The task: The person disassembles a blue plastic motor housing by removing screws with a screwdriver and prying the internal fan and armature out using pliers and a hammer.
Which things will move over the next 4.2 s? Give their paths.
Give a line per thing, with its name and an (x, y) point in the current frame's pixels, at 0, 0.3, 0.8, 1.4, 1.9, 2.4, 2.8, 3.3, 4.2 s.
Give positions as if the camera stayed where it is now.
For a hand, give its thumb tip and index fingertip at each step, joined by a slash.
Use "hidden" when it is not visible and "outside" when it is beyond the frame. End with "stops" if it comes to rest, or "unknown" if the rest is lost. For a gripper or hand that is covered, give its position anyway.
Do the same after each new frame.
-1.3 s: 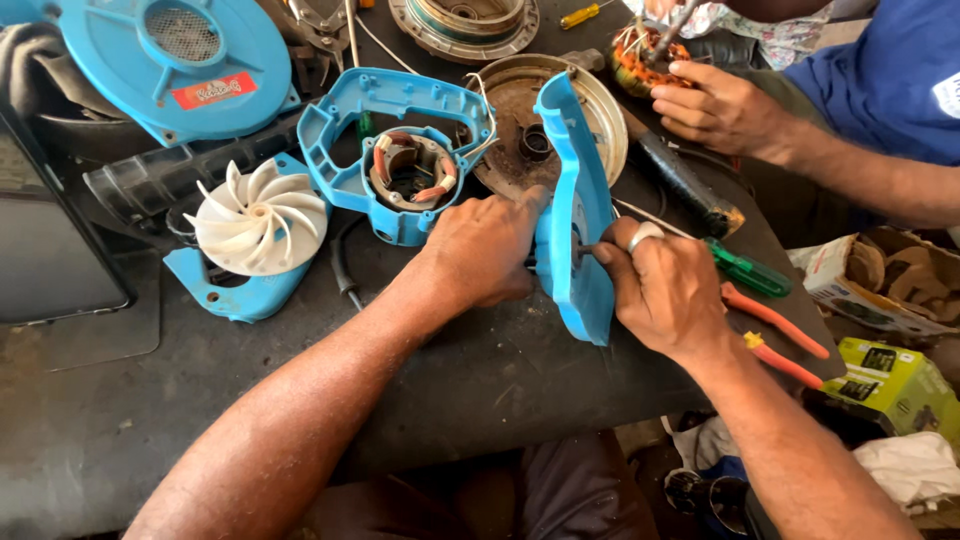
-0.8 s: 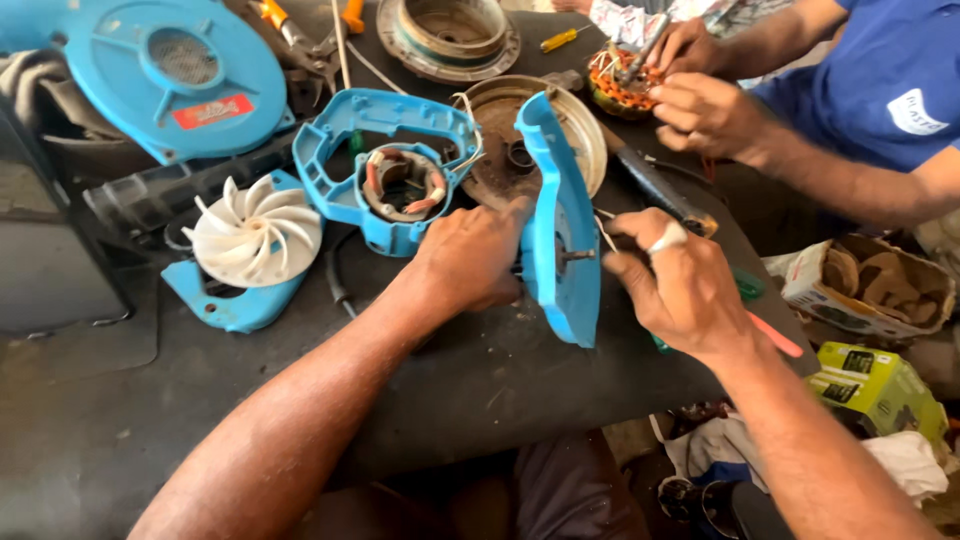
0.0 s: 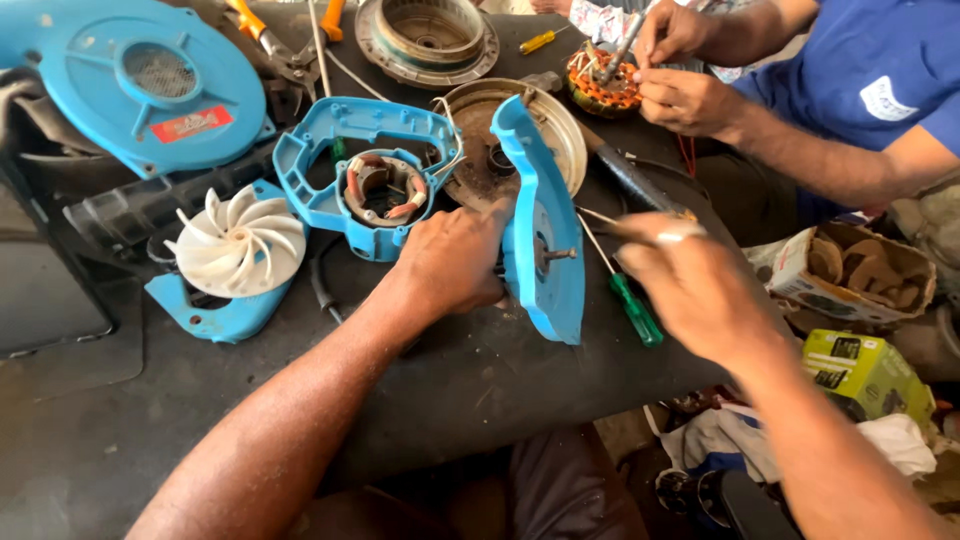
blue blower housing half with armature shaft: (542, 233) (551, 236) (550, 238) (557, 240) (570, 251) (570, 257) (579, 266) (573, 288) (579, 300)
red-handled pliers: (693, 304) (693, 304) (783, 360) (735, 329) (724, 384) (740, 346) (718, 379) (798, 381) (734, 368)
left hand: (496, 291)/(500, 213) (488, 288)/(517, 203) (494, 295)/(520, 228) (505, 296)/(520, 232) (516, 249)/(533, 226) (511, 293)/(531, 248) (530, 265)/(544, 248) (544, 324)/(564, 256) (554, 344)/(553, 244)
right hand: (630, 253)/(627, 234) (690, 343)/(707, 314) (794, 397)/(793, 378) (770, 332)/(754, 318) (744, 432)/(731, 405) (773, 365)/(749, 341) (751, 439)/(732, 388) (833, 419)/(817, 396) (778, 415)/(755, 382)

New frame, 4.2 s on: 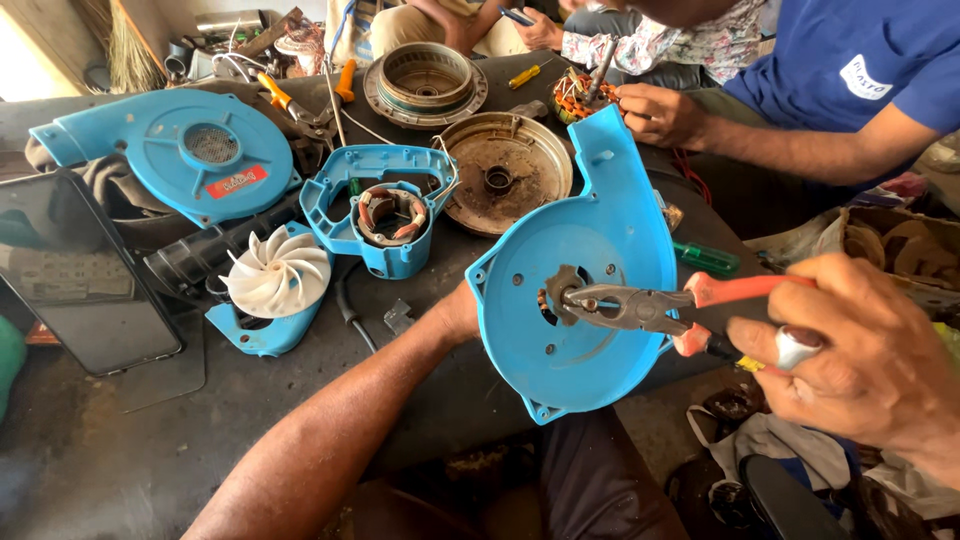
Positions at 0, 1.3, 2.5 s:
blue blower housing half with armature shaft: (578, 285) (565, 287) (541, 218)
red-handled pliers: (687, 312) (662, 295) (663, 262)
hammer with dark wrapped handle: (603, 179) (603, 179) (735, 258)
left hand: (558, 325)/(551, 240) (532, 357)/(538, 243) (522, 281)/(516, 188)
right hand: (762, 363)/(731, 332) (671, 328)/(685, 301) (706, 334)/(720, 248)

